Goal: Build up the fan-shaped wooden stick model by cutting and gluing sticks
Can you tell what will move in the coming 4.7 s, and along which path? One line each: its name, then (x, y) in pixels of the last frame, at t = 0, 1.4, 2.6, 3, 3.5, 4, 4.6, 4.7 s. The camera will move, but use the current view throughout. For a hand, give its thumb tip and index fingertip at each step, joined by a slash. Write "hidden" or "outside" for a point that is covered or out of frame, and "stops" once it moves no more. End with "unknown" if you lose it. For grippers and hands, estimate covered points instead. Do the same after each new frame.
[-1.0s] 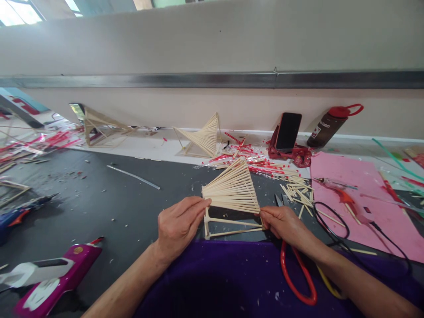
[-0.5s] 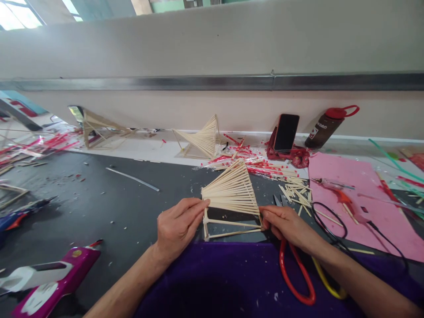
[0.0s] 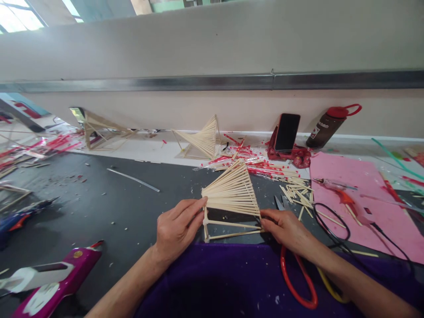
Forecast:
left hand: (204, 213)/(209, 201) (203, 209)/(206, 199) (229, 245)/(236, 243) (227, 249)/(233, 243) (209, 217)/(213, 201) (210, 210)/(217, 203) (225, 238)/(228, 232) (227, 235)/(230, 238)
right hand: (263, 221)/(257, 226) (263, 222)/(260, 230) (277, 219)/(287, 235) (270, 245)/(276, 249) (268, 239)/(275, 249) (275, 233)/(277, 243) (283, 217)/(283, 220) (279, 220)/(274, 213)

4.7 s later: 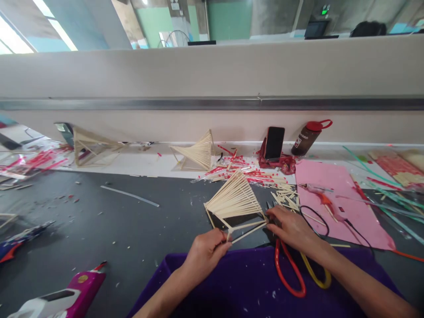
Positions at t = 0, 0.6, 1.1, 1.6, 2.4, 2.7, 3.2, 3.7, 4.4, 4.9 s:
fan-shaped wooden stick model: (235, 202) (228, 198) stops
left hand: (228, 243)/(231, 245) (206, 227)/(210, 227) (206, 226)/(209, 226) (206, 220)/(204, 198) (205, 219)/(207, 198) (205, 219)/(207, 199) (205, 218)/(208, 198) (206, 219)/(203, 196) (204, 218)/(207, 199) (204, 220)/(201, 206)
right hand: (271, 224)/(267, 218) (264, 217)/(260, 220) (252, 216)/(250, 223) (250, 217)/(250, 225) (249, 216)/(254, 226) (249, 215)/(256, 227) (248, 215)/(255, 227) (249, 215)/(248, 220) (249, 215)/(254, 224) (250, 220)/(251, 225)

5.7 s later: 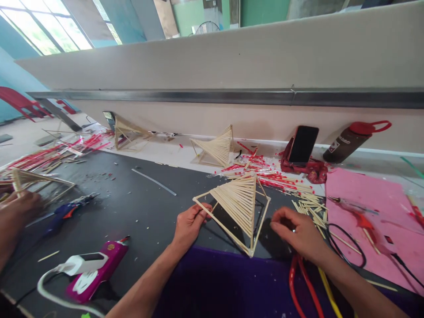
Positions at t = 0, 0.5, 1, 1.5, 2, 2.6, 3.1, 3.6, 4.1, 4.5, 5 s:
fan-shaped wooden stick model: (238, 207) (235, 199) (243, 203) (246, 207) (247, 208) (254, 210) (255, 210) (255, 210) (255, 208) (251, 204) (255, 209)
left hand: (207, 211)/(211, 209) (208, 208)/(211, 207) (213, 213)/(217, 213) (215, 216)/(220, 212) (214, 217)/(221, 214) (223, 226)/(228, 228) (224, 226)/(228, 230) (224, 227)/(228, 228) (224, 226)/(229, 225) (226, 227)/(230, 226) (225, 226)/(226, 217)
right hand: (272, 224)/(272, 227) (291, 208)/(296, 212) (282, 212)/(280, 218) (290, 214)/(282, 216) (285, 211)/(276, 204) (279, 211)/(270, 209) (280, 211)/(272, 219) (282, 208)/(275, 212) (287, 204)/(280, 203) (301, 233)/(293, 229) outside

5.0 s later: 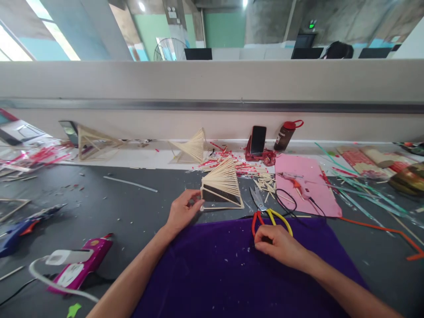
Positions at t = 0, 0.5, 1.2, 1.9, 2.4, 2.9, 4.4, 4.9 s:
left hand: (202, 201)/(202, 195) (235, 264)/(245, 246) (140, 203)/(137, 211) (149, 135)/(114, 93) unknown
right hand: (259, 245)/(259, 249) outside (309, 217)/(310, 220) (239, 203)/(233, 180) (262, 270)/(260, 274) (282, 227)/(278, 232) (241, 154)/(239, 156) (267, 148)/(266, 153)

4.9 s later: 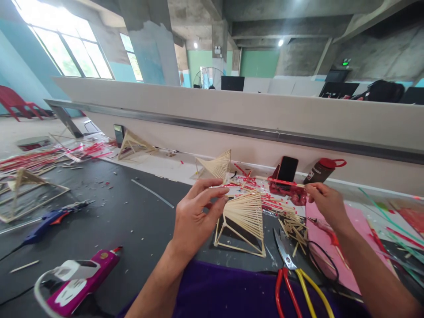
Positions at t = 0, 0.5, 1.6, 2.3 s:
pair of wooden chopsticks: (278, 182) (256, 214) (251, 215) (204, 221)
red chopstick wrapper: (282, 182) (263, 217) (283, 240) (297, 174)
left hand: (224, 199)/(230, 193) (233, 196)/(243, 199) (240, 202)/(248, 203) (169, 173)/(184, 183)
right hand: (307, 188)/(304, 192) (294, 238)/(288, 239) (289, 249)/(282, 257) (310, 190)/(305, 190)

